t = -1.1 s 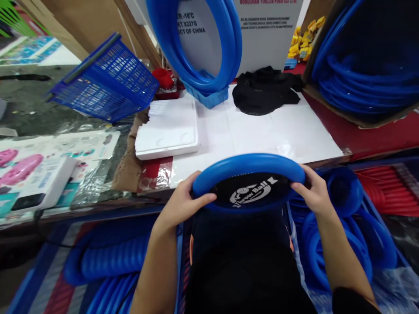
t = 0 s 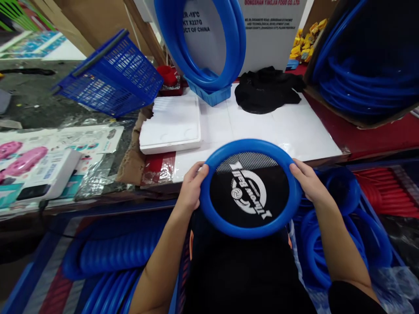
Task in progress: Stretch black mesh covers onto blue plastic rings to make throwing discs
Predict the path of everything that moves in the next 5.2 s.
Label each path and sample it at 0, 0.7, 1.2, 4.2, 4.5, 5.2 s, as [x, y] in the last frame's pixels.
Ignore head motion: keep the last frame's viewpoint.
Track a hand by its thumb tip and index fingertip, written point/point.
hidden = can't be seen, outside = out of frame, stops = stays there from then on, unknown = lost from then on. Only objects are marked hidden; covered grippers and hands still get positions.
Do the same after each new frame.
blue throwing disc with black mesh: [251, 188] [242, 161] [246, 189] [36, 312] hidden hidden
left hand: [210, 166]/[212, 168] [197, 157]/[192, 149] [216, 187]/[217, 166] [156, 263]/[166, 266] [200, 234]/[210, 236] [239, 75]/[216, 46]
right hand: [288, 167]/[281, 160] [295, 152]/[286, 156] [286, 181]/[279, 168] [245, 189]/[243, 185] [297, 191]/[297, 192] [291, 198]/[288, 194]

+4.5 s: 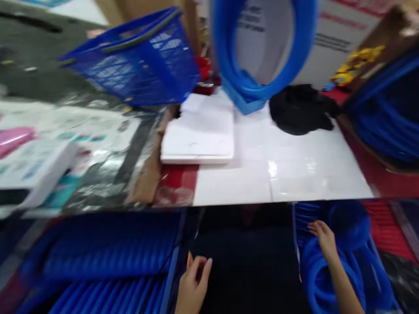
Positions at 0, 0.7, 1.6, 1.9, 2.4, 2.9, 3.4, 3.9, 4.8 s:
blue plastic ring: [262, 31] [263, 31] [310, 149] [293, 165] [278, 175] [277, 190] [294, 182] [294, 181] [276, 168]
black Throw Ball mesh cover: hidden hidden hidden hidden [307, 113] [348, 124] [324, 171] [301, 181] [292, 178]
left hand: [212, 265]/[221, 267] [294, 94]/[282, 58] [291, 152]/[289, 135] [265, 143]/[264, 137] [266, 140]/[274, 133] [268, 149]/[274, 143] [312, 155]/[305, 129] [299, 162]/[295, 158] [303, 163]/[296, 165]
right hand: [317, 225]/[314, 224] [309, 231]/[304, 224] [394, 195]/[375, 177] [341, 161]/[334, 156] [314, 124]/[311, 125] [366, 113]/[359, 112] [314, 135]/[309, 137] [319, 174]/[303, 167] [299, 140]/[294, 131]

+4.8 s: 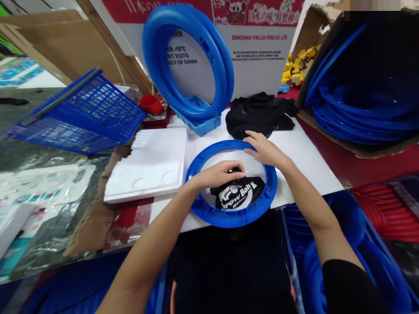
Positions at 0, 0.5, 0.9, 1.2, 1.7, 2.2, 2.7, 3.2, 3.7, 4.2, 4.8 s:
blue plastic ring: [231, 183] [248, 193] [245, 197] [243, 200] [244, 199] [238, 199] [238, 201] [239, 201] [238, 200] [240, 200] [241, 201]
left hand: [245, 175]/[244, 177] [243, 179]/[244, 174] [246, 173]/[242, 177] [246, 163]/[245, 167] [235, 166]/[236, 164] [232, 161]/[232, 163] [229, 159]/[230, 159] [227, 161]/[237, 158] [243, 214]/[259, 192] [241, 173]/[243, 170] [243, 161]/[245, 160]
right hand: [248, 150]/[243, 142] [254, 156]/[245, 150] [250, 159]/[243, 152] [254, 165]/[251, 166] [259, 165]/[262, 166] [254, 162]/[256, 164] [248, 157]/[251, 159] [250, 157]/[253, 159] [253, 158]/[247, 158] [256, 164]/[246, 167] [255, 161]/[247, 165]

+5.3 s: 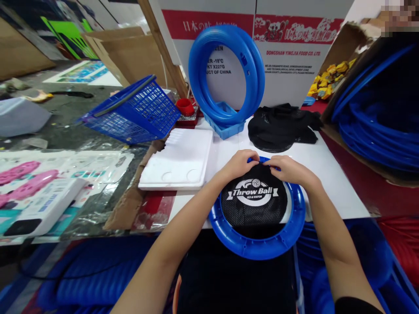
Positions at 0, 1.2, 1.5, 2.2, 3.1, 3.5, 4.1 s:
blue plastic ring: [257, 208] [257, 208] [257, 210] [254, 206] [260, 193] [259, 187] [269, 192]
black Throw Ball mesh cover: [254, 199] [254, 197] [254, 197] [253, 196] [258, 179] [257, 175] [266, 186]
left hand: [256, 162]/[259, 163] [256, 160]/[260, 162] [254, 160]/[260, 163] [253, 233]/[261, 219] [256, 201]/[259, 196] [254, 197]/[260, 195] [265, 217]/[270, 217]
right hand: [272, 168]/[261, 165] [271, 165]/[261, 162] [271, 166]/[261, 162] [268, 163]/[261, 162] [265, 196]/[258, 196] [266, 193]/[257, 191] [278, 216]/[272, 215]

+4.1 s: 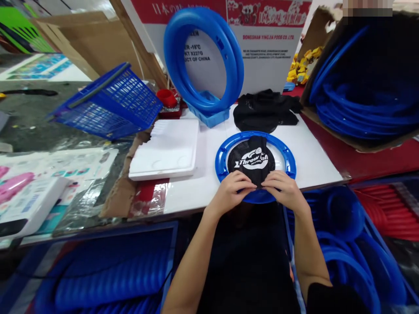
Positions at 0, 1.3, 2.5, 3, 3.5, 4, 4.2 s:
blue plastic ring: [255, 167] [258, 169] [248, 190] stops
black Throw Ball mesh cover: [252, 161] [255, 166] [247, 183] [247, 181] stops
left hand: [254, 187]/[258, 187] [255, 182]/[256, 179] [237, 149]/[238, 150] [235, 149]/[235, 147] stops
right hand: [265, 185]/[260, 185] [268, 196]/[259, 199] [244, 150]/[246, 150] [238, 149]/[240, 151] stops

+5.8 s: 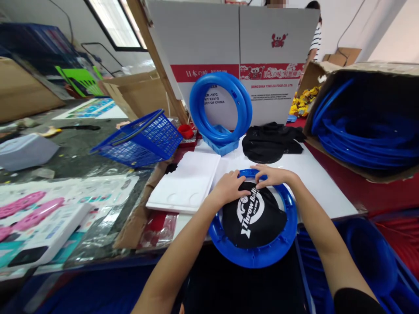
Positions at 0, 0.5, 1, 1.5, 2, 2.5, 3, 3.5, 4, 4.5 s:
left hand: [250, 193]/[245, 182] [220, 175]/[221, 168] [250, 189]/[249, 183] [247, 177]/[246, 177] [245, 176]/[247, 176] [246, 178]/[252, 179] [246, 180]/[252, 180] [246, 188]/[242, 183] [236, 181]/[236, 182] [233, 180]/[235, 177]
right hand: [258, 190]/[258, 186] [258, 184]/[259, 183] [251, 184]/[251, 184] [251, 180]/[253, 178] [251, 174]/[254, 175] [253, 174]/[254, 177] [253, 173]/[253, 175] [262, 176]/[261, 176] [253, 178]/[253, 177] [253, 175]/[254, 175]

